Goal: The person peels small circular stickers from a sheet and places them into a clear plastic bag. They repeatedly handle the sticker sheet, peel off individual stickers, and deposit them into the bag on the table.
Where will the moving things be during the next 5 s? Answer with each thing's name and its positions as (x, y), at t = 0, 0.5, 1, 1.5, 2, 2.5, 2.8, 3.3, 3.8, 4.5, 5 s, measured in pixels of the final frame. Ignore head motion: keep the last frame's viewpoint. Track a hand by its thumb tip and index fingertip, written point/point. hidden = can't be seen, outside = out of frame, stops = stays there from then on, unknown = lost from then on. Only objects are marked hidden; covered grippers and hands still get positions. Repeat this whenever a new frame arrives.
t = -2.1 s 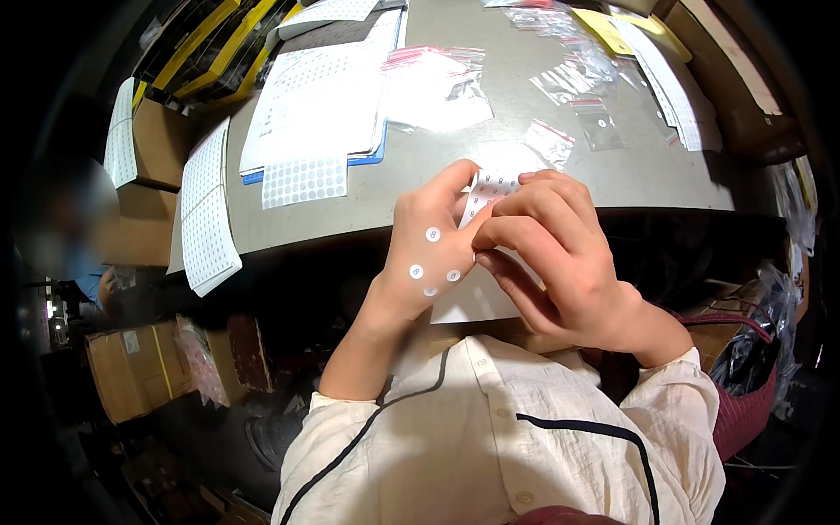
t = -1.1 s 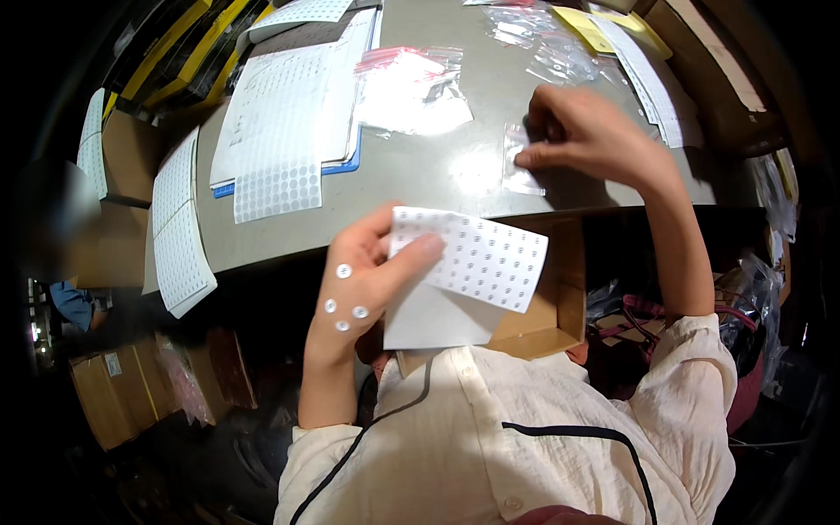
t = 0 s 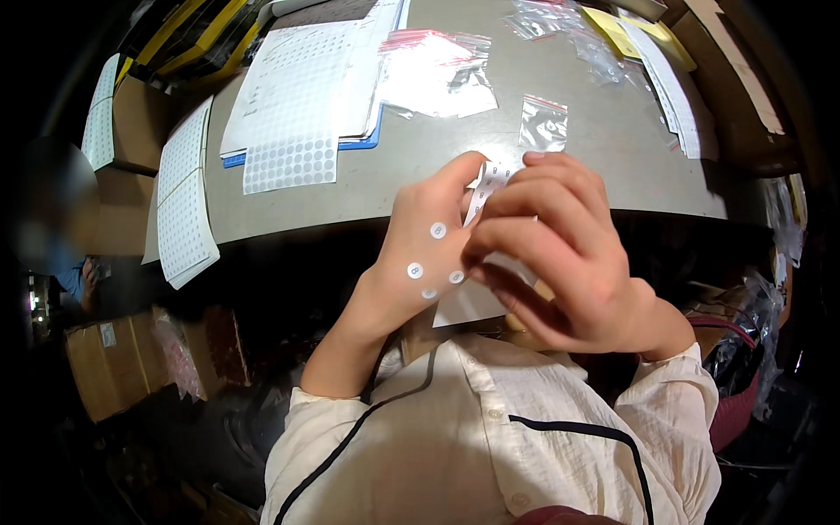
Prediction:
folded white sticker sheet: (478, 249) (505, 223) (485, 261) (411, 250) (432, 251) (521, 256) (516, 255) (505, 254) (430, 256) (462, 264) (468, 313)
small clear zip bag: (543, 125) (543, 125) (535, 117) (503, 307) (503, 307) hidden hidden hidden hidden hidden hidden
small clear zip bag: hidden hidden hidden (591, 81) (568, 126) (568, 126) (568, 126) (568, 126) (562, 150) (535, 175) (528, 166)
round white number sticker: (438, 230) (435, 228) (377, 242) (272, 246) (300, 241) (466, 248) hidden hidden hidden hidden hidden
round white number sticker: (415, 270) (415, 268) (356, 280) (267, 282) (290, 277) (438, 286) (447, 281) (413, 284) (280, 295) (338, 290) (457, 287)
round white number sticker: (428, 293) (428, 290) (368, 301) (276, 301) (302, 298) (450, 307) (457, 301) (425, 306) (294, 315) (351, 311) (463, 300)
left hand: (505, 205)/(477, 203) (504, 192)/(475, 201) (472, 214)/(474, 207) (350, 199)/(359, 185) (394, 202)/(402, 189) (499, 239)/(502, 207) (489, 238)/(487, 204) (494, 216)/(477, 210) (390, 206)/(395, 184) (447, 217)/(452, 212) (519, 261)/(524, 235)
right hand: (492, 263)/(486, 234) (481, 288)/(477, 279) (537, 112)/(546, 97) (562, 102)/(581, 87) (542, 244)/(554, 177) (498, 244)/(488, 217) (498, 247)/(490, 227) (581, 125)/(583, 108) (561, 153)/(584, 134) (566, 211)/(560, 180) (477, 285)/(468, 264)

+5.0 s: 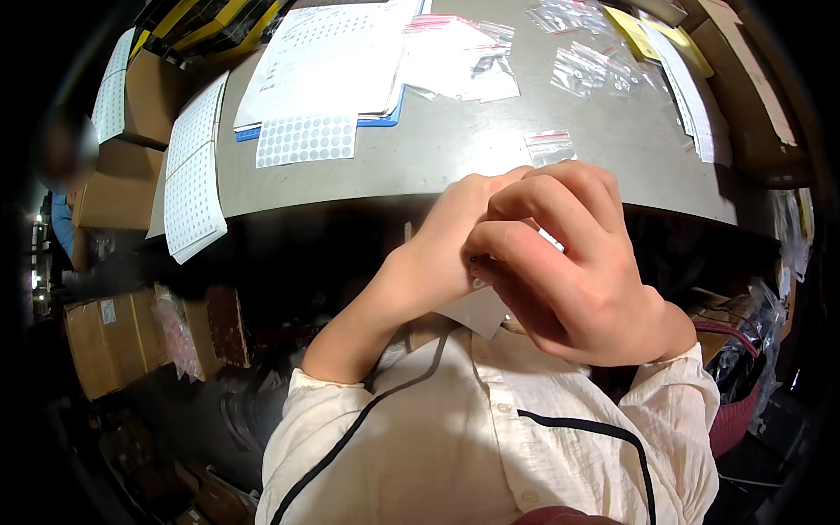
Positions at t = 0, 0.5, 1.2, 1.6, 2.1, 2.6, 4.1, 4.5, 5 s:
folded white sticker sheet: (483, 295) (515, 264) (427, 196) (504, 151) (455, 159) (431, 158) (498, 232) (504, 240) (491, 236)
small clear zip bag: (551, 151) (551, 151) (517, 245) (499, 264) (477, 287) (477, 287) hidden hidden hidden
small clear zip bag: hidden hidden hidden hidden (583, 68) (564, 113) (595, 117) stops
round white number sticker: (479, 282) (450, 288) (297, 265) (424, 230) hidden hidden hidden hidden hidden
left hand: (538, 245)/(543, 220) (523, 221)/(508, 210) (381, 133)/(392, 129) (476, 104)/(451, 127) (399, 103)/(405, 96) (356, 110)/(370, 99) (452, 178)/(472, 176) (454, 182)/(475, 184) (470, 198)/(464, 188)
right hand: (495, 267)/(489, 243) (555, 211)/(547, 189) (553, 199)/(555, 163) (452, 237)/(439, 197) (591, 103)/(587, 88) (576, 125)/(574, 112) (581, 204)/(574, 155) (564, 209)/(559, 195) (541, 213)/(538, 198)

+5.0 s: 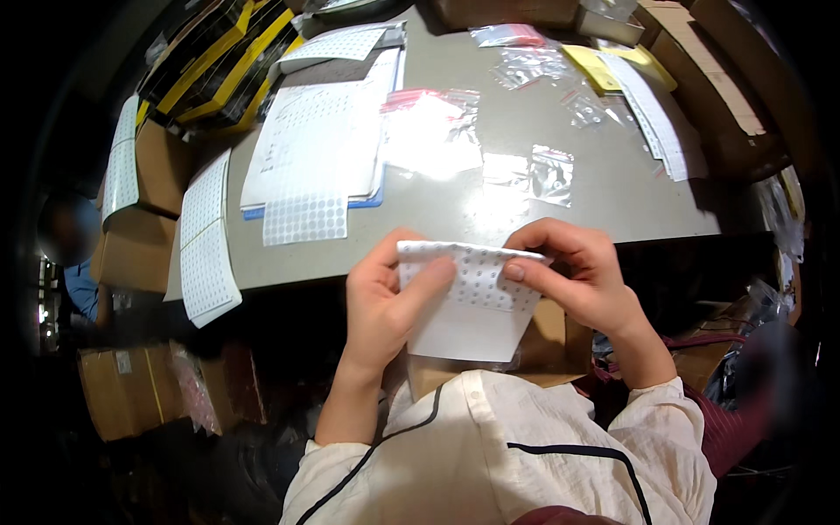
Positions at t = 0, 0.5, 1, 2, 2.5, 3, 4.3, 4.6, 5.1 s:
folded white sticker sheet: (470, 297) (420, 267) (421, 275) (374, 321) (312, 367) (335, 354) (449, 282) (447, 287) (441, 283)
half-used sticker sheet: (308, 177) (308, 177) (308, 177) (308, 177) (327, 303) (343, 306) (449, 237) (449, 243) (437, 243)
left hand: (449, 266)/(443, 257) (389, 241)/(388, 230) (397, 250)/(397, 235) (331, 305)/(342, 285) (271, 329)/(275, 311) (308, 331)/(307, 314) (433, 257)/(434, 238) (430, 257)/(433, 240) (415, 247)/(418, 226)
right hand: (513, 271)/(510, 257) (574, 149)/(566, 141) (648, 122)/(646, 106) (368, 254)/(326, 185) (397, 344)/(377, 340) (443, 284)/(402, 266) (527, 212)/(516, 192) (532, 204)/(519, 188) (530, 170)/(521, 167)

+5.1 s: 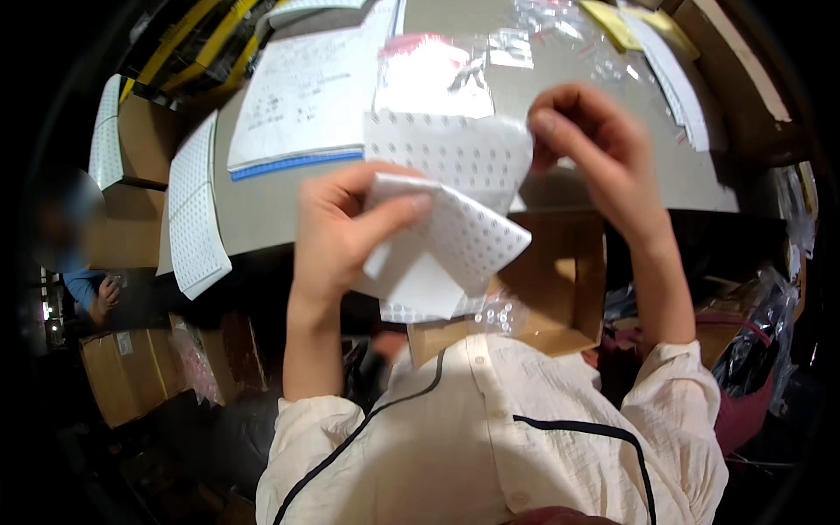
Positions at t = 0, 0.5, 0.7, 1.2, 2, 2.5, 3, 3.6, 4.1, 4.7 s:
folded white sticker sheet: (444, 243) (343, 227) (347, 236) (351, 231) (351, 240) (344, 250) (388, 254) (470, 275) stops
half-used sticker sheet: (440, 197) (354, 185) (352, 194) (351, 183) (349, 192) (342, 199) (388, 208) (463, 217) (459, 221) (468, 229)
small clear zip bag: (511, 49) (505, 47) (521, 63) (532, 106) (512, 188) (479, 293) hidden hidden hidden hidden
small clear zip bag: hidden hidden hidden hidden hidden (529, 48) (540, 201) (522, 135) stops
left hand: (414, 202)/(417, 178) (285, 192)/(286, 167) (287, 205)/(289, 183) (295, 203)/(295, 181) (291, 209)/(292, 188) (283, 219)/(286, 202) (332, 220)/(335, 200) (456, 249)/(458, 230) (454, 253)/(459, 233) (452, 257)/(458, 238)
right hand: (548, 118)/(537, 115) (531, 69)/(522, 55) (552, 105)/(539, 84) (567, 109)/(568, 99) (597, 190)/(539, 178) (541, 83)/(536, 49) (568, 216)/(568, 189) (517, 190)/(518, 155) (523, 198)/(514, 180) (560, 145)/(558, 130)

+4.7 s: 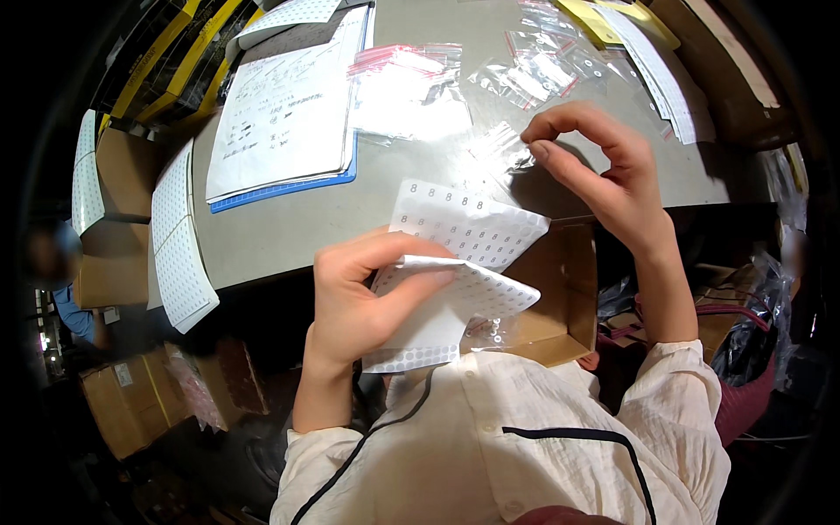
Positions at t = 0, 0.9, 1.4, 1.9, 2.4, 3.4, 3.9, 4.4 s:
folded white sticker sheet: (453, 297) (428, 305) (416, 304) (438, 299) (474, 311) (480, 335) (481, 324) (488, 320)
half-used sticker sheet: (453, 252) (423, 262) (409, 256) (438, 251) (462, 260) (456, 275) (470, 268) (475, 274)
small clear zip bag: (503, 152) (501, 161) (513, 229) (504, 334) hidden hidden hidden hidden
left hand: (438, 280)/(443, 260) (399, 282)/(398, 257) (373, 277)/(370, 252) (415, 275)/(415, 253) (454, 297)/(462, 280) (450, 325)/(462, 310) (446, 320)/(470, 303) (450, 324)/(474, 300)
right hand: (543, 156)/(539, 140) (550, 205)/(527, 181) (587, 249)/(544, 236) (532, 183)/(518, 139) (506, 237)/(500, 210) (507, 246)/(494, 233) (522, 236)/(510, 234) (528, 244)/(522, 244)

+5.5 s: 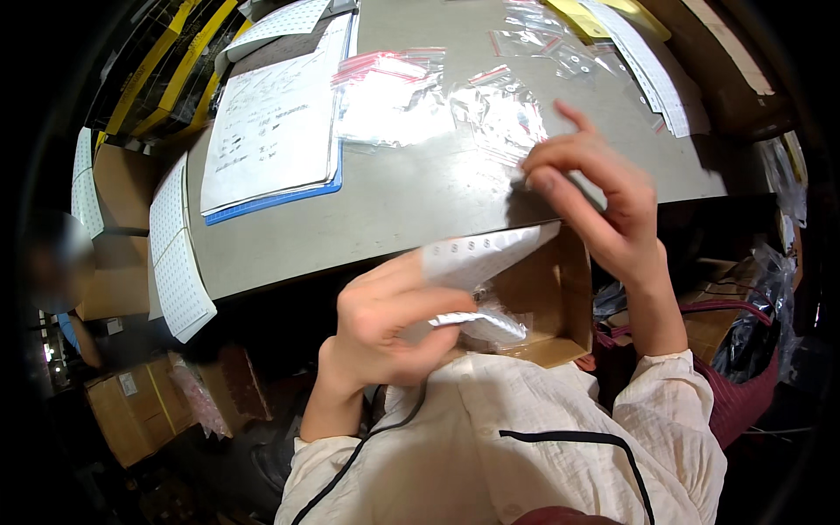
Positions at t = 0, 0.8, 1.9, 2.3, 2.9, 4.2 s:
folded white sticker sheet: (475, 324) (413, 330) (415, 323) (456, 328) (473, 327) (425, 327)
half-used sticker sheet: (479, 269) (395, 270) (387, 270) (438, 281) (459, 282) (404, 270)
small clear zip bag: (514, 151) (500, 193) (524, 222) hidden hidden hidden
left hand: (439, 321)/(461, 303) (373, 324)/(378, 303) (365, 316)/(363, 297) (420, 323)/(435, 303) (442, 324)/(464, 302) (389, 322)/(393, 302)
right hand: (542, 186)/(537, 180) (531, 180)/(530, 168) (578, 255)/(559, 221) (532, 267)/(513, 238) (505, 249)/(502, 237) (569, 233)/(561, 209)

